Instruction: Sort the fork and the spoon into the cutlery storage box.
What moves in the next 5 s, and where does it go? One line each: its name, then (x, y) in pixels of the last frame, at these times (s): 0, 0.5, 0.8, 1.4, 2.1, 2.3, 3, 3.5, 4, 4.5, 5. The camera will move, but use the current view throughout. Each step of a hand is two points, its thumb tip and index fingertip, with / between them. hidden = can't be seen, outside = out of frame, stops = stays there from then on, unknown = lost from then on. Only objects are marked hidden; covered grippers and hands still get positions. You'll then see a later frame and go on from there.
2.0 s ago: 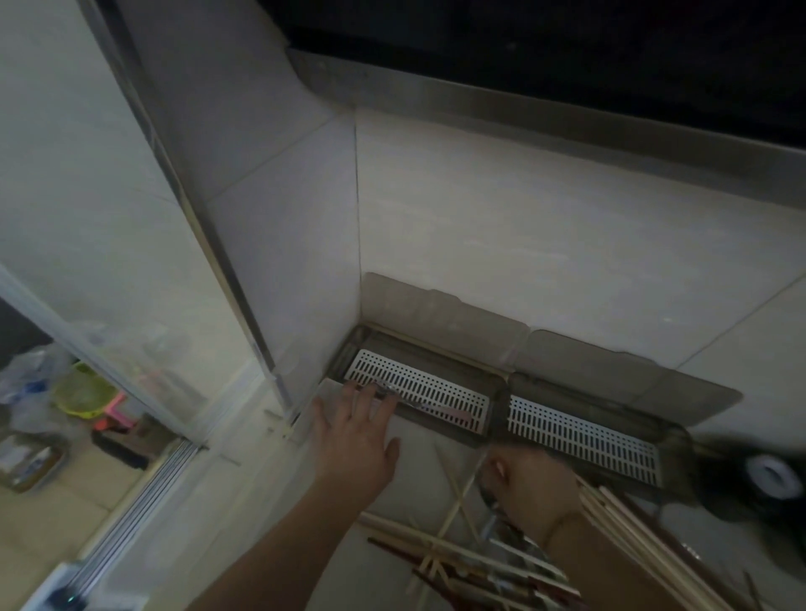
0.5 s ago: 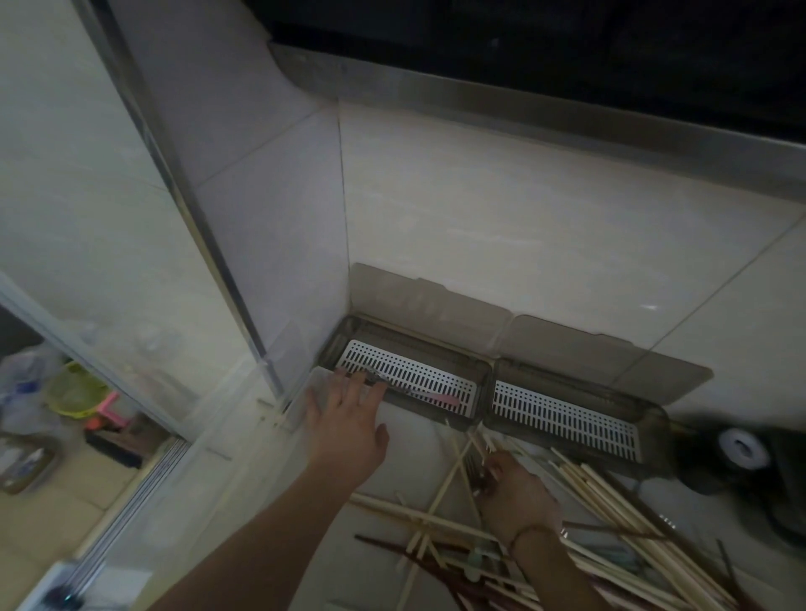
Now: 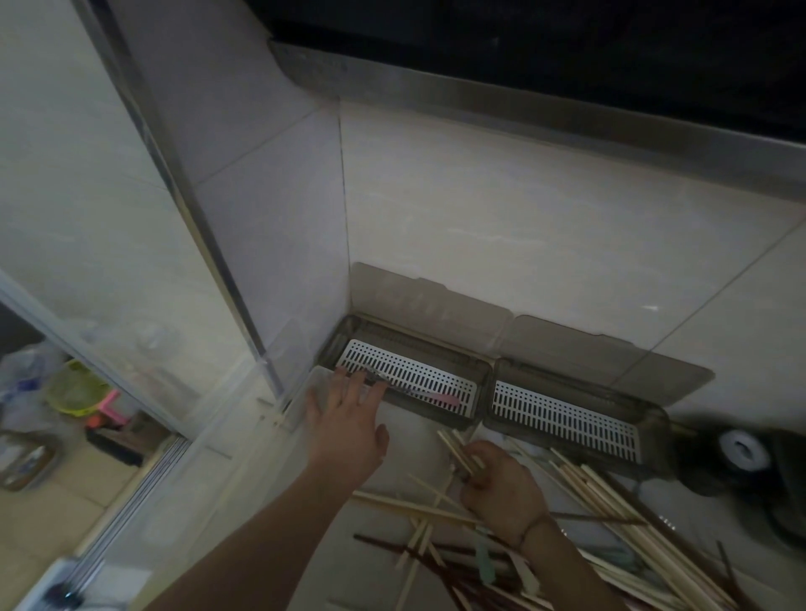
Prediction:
metal fork: (471, 481) (435, 486) (434, 475) (421, 476) (446, 367) (425, 307) (412, 385) stops
metal fork: hidden hidden hidden hidden (466, 473) (466, 473) (466, 473) (471, 474) (479, 482) (481, 486) (474, 405)
left hand: (383, 425)/(381, 379) (384, 429)/(380, 381) (407, 433)/(383, 373) (402, 432)/(382, 373) (373, 429)/(381, 379) (377, 430)/(381, 377) (377, 437)/(381, 382) (377, 426)/(383, 375) stops
right hand: (462, 491)/(456, 465) (440, 487)/(424, 483) (440, 487)/(421, 476) (433, 491)/(413, 478) (445, 373)/(445, 371) (432, 319)/(425, 325) (440, 409)/(439, 410) (481, 474)/(484, 468) (492, 477)/(487, 469) (487, 484)/(488, 481) (470, 398)/(472, 416)

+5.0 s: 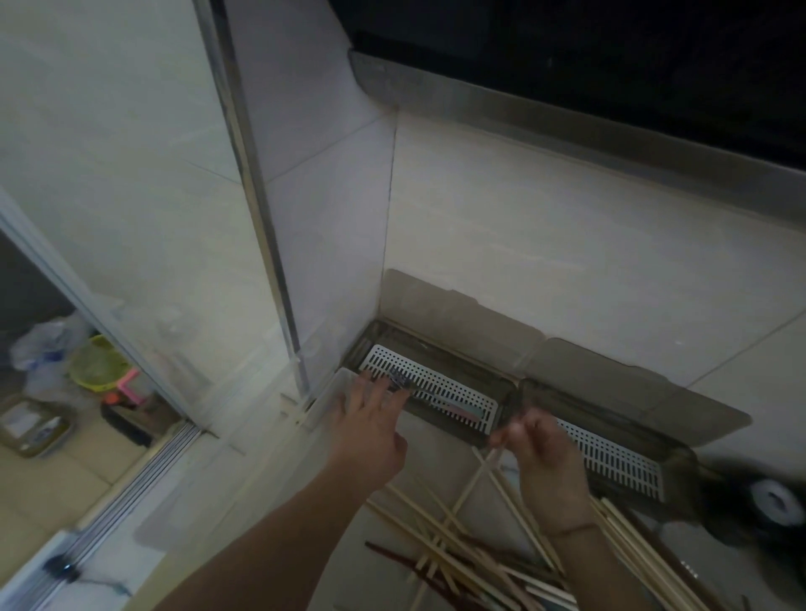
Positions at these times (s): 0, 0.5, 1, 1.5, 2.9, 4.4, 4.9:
metal fork: (506, 426) (418, 379) (438, 393) (438, 393) (438, 393) hidden hidden
metal fork: hidden hidden hidden hidden (538, 546) (440, 402) (440, 402)
pile of chopsticks: (516, 561) (516, 561) (516, 561) (516, 561) (516, 561) (516, 561) outside
left hand: (398, 434)/(406, 384) (399, 450)/(404, 393) (398, 442)/(408, 388) (397, 436)/(406, 386) stops
right hand: (500, 418)/(501, 436) (446, 388)/(427, 383) (499, 389)/(490, 377) (569, 596)/(563, 596) (531, 562)/(534, 545) (609, 530)/(609, 537) outside/(551, 606)

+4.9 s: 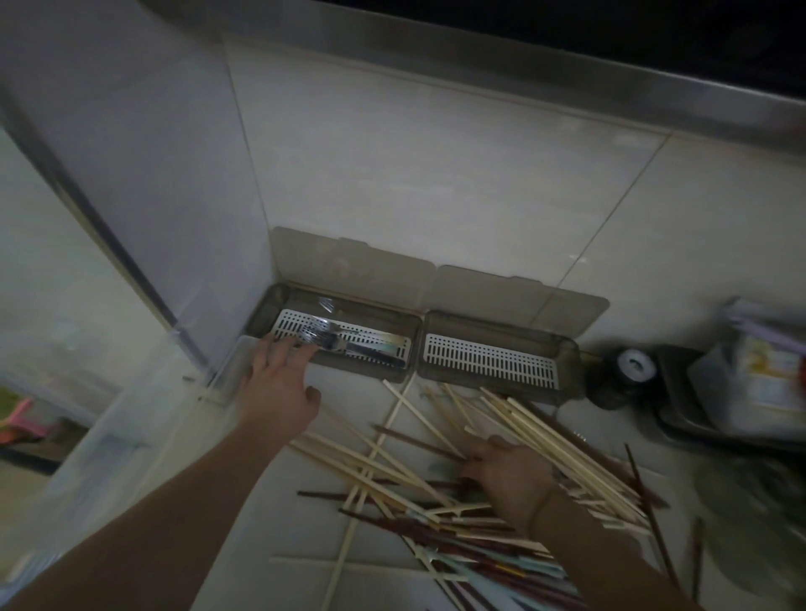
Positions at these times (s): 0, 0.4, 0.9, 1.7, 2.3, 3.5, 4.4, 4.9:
metal fork: hidden hidden hidden (465, 296) (337, 338) (351, 347) stops
metal table knife: hidden hidden hidden hidden hidden hidden (492, 477) (442, 394)
pile of chopsticks: (485, 510) (481, 506) (474, 487) (472, 495) stops
right hand: (499, 520)/(472, 496) (471, 487)/(468, 480) (461, 452)/(461, 440) (463, 297)/(471, 276) (359, 354)/(348, 350) (536, 497)/(525, 492) (494, 485)/(502, 477) (438, 386)/(450, 380)

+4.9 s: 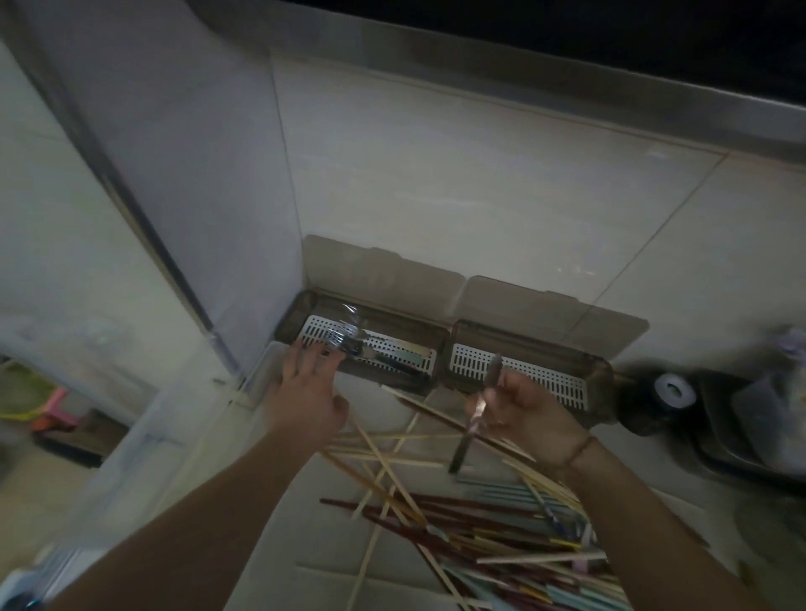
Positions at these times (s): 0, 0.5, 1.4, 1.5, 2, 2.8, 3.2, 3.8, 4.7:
metal table knife: (476, 415) (354, 290) (382, 358) (382, 358) hidden hidden hidden hidden hidden
metal fork: hidden hidden hidden hidden hidden hidden hidden (607, 551) (574, 568)
pile of chopsticks: (497, 517) (497, 517) (497, 517) (497, 517) (510, 525) (505, 532) (505, 529) (511, 529) (524, 537)
left hand: (338, 399)/(339, 352) (338, 404)/(341, 353) (342, 404)/(340, 354) (348, 402)/(344, 352) outside/(585, 559) outside/(538, 564) outside/(535, 561) (535, 597)/(501, 531) (551, 576)/(536, 547)
right hand: (473, 406)/(482, 399) (374, 293)/(353, 278) (597, 479)/(587, 471) (625, 563)/(606, 553) outside/(632, 594) (645, 570)/(655, 580) (634, 566)/(632, 557) (631, 566)/(631, 563) (606, 578)/(596, 566)

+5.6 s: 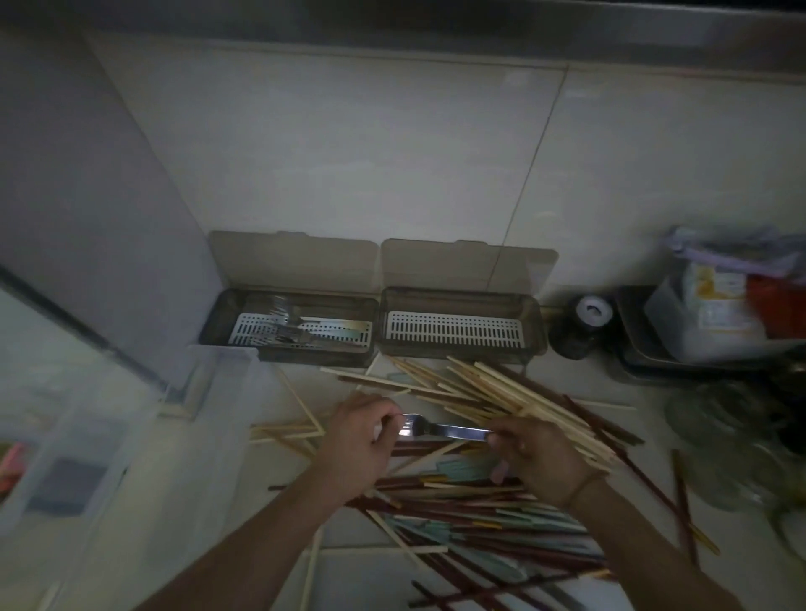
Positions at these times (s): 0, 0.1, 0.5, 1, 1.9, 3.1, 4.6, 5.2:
metal fork: (443, 430) (426, 415) (353, 323) (317, 343) (317, 343) (317, 343) hidden hidden
metal fork: hidden hidden hidden hidden (568, 477) (527, 397) (316, 342) (316, 342)
left hand: (400, 415)/(399, 426) (381, 394)/(381, 407) (293, 399)/(272, 360) (290, 394)/(273, 352) (288, 401)/(271, 356) (288, 397)/(269, 354) (321, 396)/(302, 350) (501, 601)/(510, 572)
right hand: (486, 435)/(480, 439) (473, 425)/(471, 433) (378, 329)/(369, 339) (381, 332)/(374, 332) (582, 495)/(576, 489) (565, 416)/(547, 406) (618, 570)/(612, 565) (565, 608)/(566, 599)

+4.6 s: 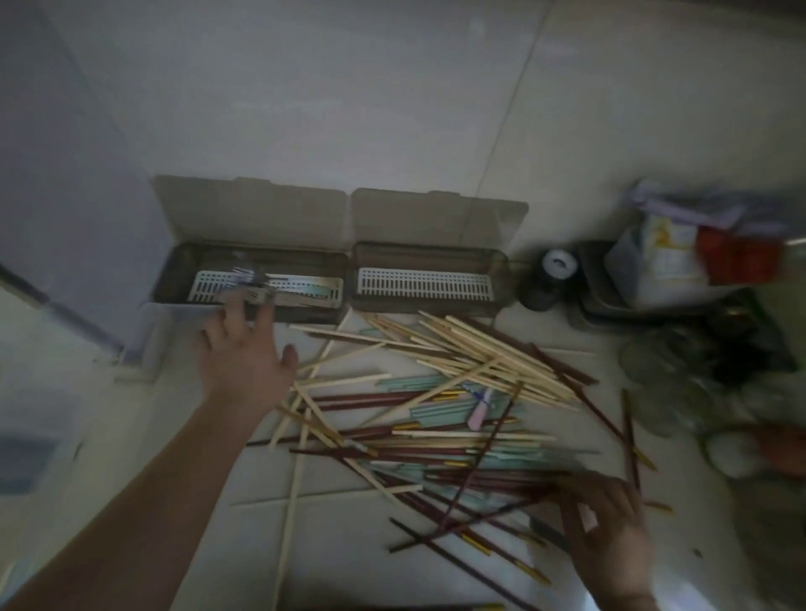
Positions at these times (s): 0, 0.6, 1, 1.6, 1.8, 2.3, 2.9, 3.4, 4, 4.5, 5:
metal table knife: (529, 522) (514, 517) (502, 503) (508, 501) (505, 501) (549, 476) (414, 356) (249, 277) (282, 274) stops
left hand: (291, 351)/(267, 305) (471, 525)/(478, 500) (452, 499)/(448, 491) (432, 497)/(458, 488) (437, 499)/(460, 481) (458, 484)/(471, 458) (382, 353)/(377, 353) (233, 284)/(232, 290) (320, 303)/(328, 279) (460, 421)/(468, 372) (453, 431)/(460, 378)
right hand: (573, 489)/(567, 487) (527, 525)/(528, 519) (524, 517)/(519, 517) (535, 533)/(532, 522) (533, 532)/(531, 526) (579, 502)/(576, 495) (470, 373)/(467, 369) (470, 402)/(465, 385) (515, 374)/(530, 345) (529, 355)/(531, 345) (523, 351)/(523, 351)

